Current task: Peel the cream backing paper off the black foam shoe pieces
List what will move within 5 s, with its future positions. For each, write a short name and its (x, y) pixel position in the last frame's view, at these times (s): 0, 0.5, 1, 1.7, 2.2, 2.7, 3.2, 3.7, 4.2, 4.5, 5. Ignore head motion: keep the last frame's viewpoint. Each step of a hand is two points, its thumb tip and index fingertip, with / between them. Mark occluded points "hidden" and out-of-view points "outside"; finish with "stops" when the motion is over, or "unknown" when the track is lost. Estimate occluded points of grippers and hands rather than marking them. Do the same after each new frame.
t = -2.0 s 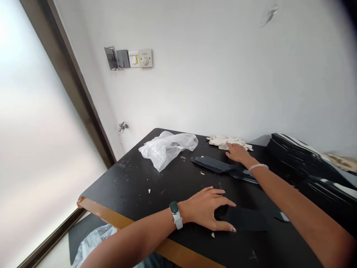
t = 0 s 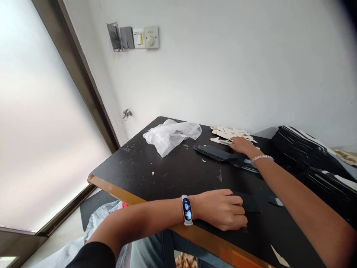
cream die-cut strip: (226, 142) (222, 144) (221, 144) (222, 141) (233, 138) (236, 163) (253, 192) (252, 193) (250, 194) (246, 195) (250, 192)
left hand: (248, 228)/(235, 219) (246, 219)/(234, 211) (240, 206)/(235, 204) (236, 201)/(232, 199) (222, 178)/(213, 177) (220, 165)/(218, 166) (235, 176)/(227, 185) (231, 179)/(228, 186) (232, 186)/(229, 189) (237, 195)/(233, 197) (226, 186)/(224, 189)
right hand: (230, 144)/(231, 140) (226, 139)/(226, 137) (223, 145)/(222, 140) (225, 144)/(221, 137) (230, 138)/(233, 133) (233, 165)/(230, 154) (239, 193)/(236, 178) (239, 194)/(237, 180) (240, 196)/(237, 181) (238, 198)/(232, 184) (250, 192)/(243, 191)

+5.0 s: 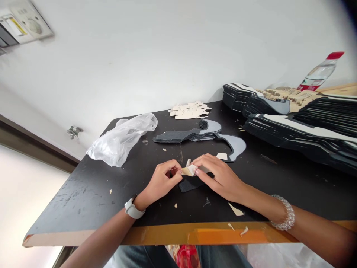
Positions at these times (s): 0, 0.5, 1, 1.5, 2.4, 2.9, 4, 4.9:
black and grey foam shoe piece: (196, 183) (196, 183) (196, 183) (196, 183) (196, 183) (213, 179) (214, 195) (207, 199)
cream die-cut strip: (200, 169) (197, 157) (207, 148) (248, 129) (256, 127) (237, 157) (208, 183) (207, 199)
tan backing paper: (186, 171) (175, 158) (173, 153) (176, 149) hidden hidden hidden hidden
left hand: (180, 173)/(179, 177) (165, 162)/(163, 166) (156, 157)/(154, 161) (154, 156)/(151, 159) (181, 193)/(171, 207) (196, 201)/(197, 175) (194, 193)/(192, 194) (191, 191)/(191, 189)
right hand: (198, 170)/(193, 171) (208, 156)/(206, 163) (222, 145)/(219, 148) (274, 124)/(274, 125) (294, 120)/(230, 129) (236, 130)/(215, 150) (208, 173)/(219, 180) (207, 193)/(214, 198)

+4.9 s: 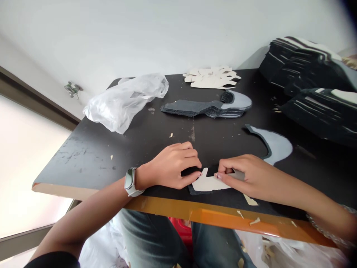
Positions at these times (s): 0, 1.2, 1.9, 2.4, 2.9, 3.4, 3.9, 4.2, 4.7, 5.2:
cream die-cut strip: (219, 182) (217, 182) (218, 182) (215, 182) (225, 179) (227, 180) (225, 181) (224, 181) (223, 180) (227, 179)
left hand: (202, 172)/(200, 169) (204, 188)/(215, 162) (202, 187)/(216, 169) (202, 188)/(216, 168) (202, 188)/(219, 171) (201, 187)/(220, 176) (206, 201)/(220, 174) (205, 200)/(219, 174) unknown
right hand: (219, 176)/(226, 182) (218, 175)/(228, 182) (218, 175)/(230, 182) (215, 175)/(230, 171) (236, 170)/(243, 169) (238, 178)/(246, 172) (232, 179)/(239, 171) (230, 179)/(239, 168) (228, 172)/(236, 168) (232, 169)/(239, 165)

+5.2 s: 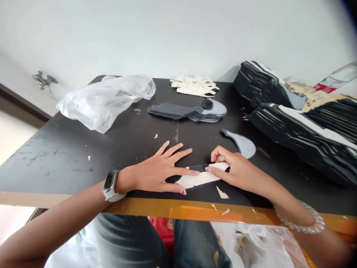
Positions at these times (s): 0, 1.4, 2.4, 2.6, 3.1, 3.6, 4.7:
black and grey foam shoe piece: (212, 181) (212, 181) (212, 181) (212, 181) (212, 181) (212, 181) (219, 174)
cream die-cut strip: (204, 176) (207, 176) (209, 175) (209, 175) (210, 175) (210, 174) (207, 158)
right hand: (209, 168)/(215, 164) (219, 166)/(224, 168) (221, 162)/(227, 163) (221, 161)/(226, 163) (232, 155)/(235, 160) (229, 155)/(240, 151) (220, 164)/(217, 162)

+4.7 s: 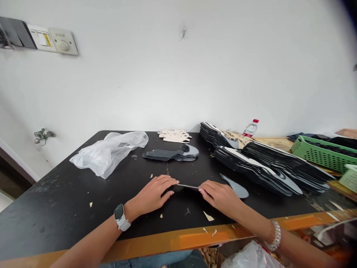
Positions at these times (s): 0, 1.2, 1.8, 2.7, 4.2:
black and grey foam shoe piece: (198, 191) (252, 162) (251, 162) (250, 163) (233, 154)
cream die-cut strip: (192, 187) (235, 151) (234, 151) (236, 153) (230, 151)
black and grey foam shoe piece: (170, 154) (170, 154) (170, 154) (170, 154) (189, 179)
right hand: (202, 190)/(201, 191) (241, 158)/(233, 150) (236, 155)/(236, 149) (236, 157)/(237, 151) (177, 144)/(177, 139)

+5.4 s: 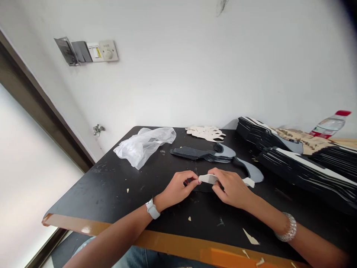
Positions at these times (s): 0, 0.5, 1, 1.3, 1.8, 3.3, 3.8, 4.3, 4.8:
cream die-cut strip: (213, 179) (214, 183) (215, 180) (214, 180) (206, 180) (212, 172) (212, 173) (215, 165) (240, 148)
tan backing paper: hidden hidden hidden (203, 187) (193, 178) (198, 169) (193, 174) (180, 165) (174, 162)
left hand: (201, 181)/(200, 186) (205, 189)/(200, 193) (208, 190)/(204, 196) (206, 187)/(200, 192) (187, 175)/(182, 178) (196, 176)/(194, 168) (189, 173)/(188, 177) (174, 162)/(174, 166) (173, 161)/(173, 162)
right hand: (216, 182)/(210, 179) (210, 184)/(207, 173) (203, 198)/(210, 197) (207, 190)/(210, 198) (216, 186)/(220, 199) (222, 170)/(214, 172) (225, 171)/(219, 177) (234, 166)/(229, 168) (263, 157)/(258, 158)

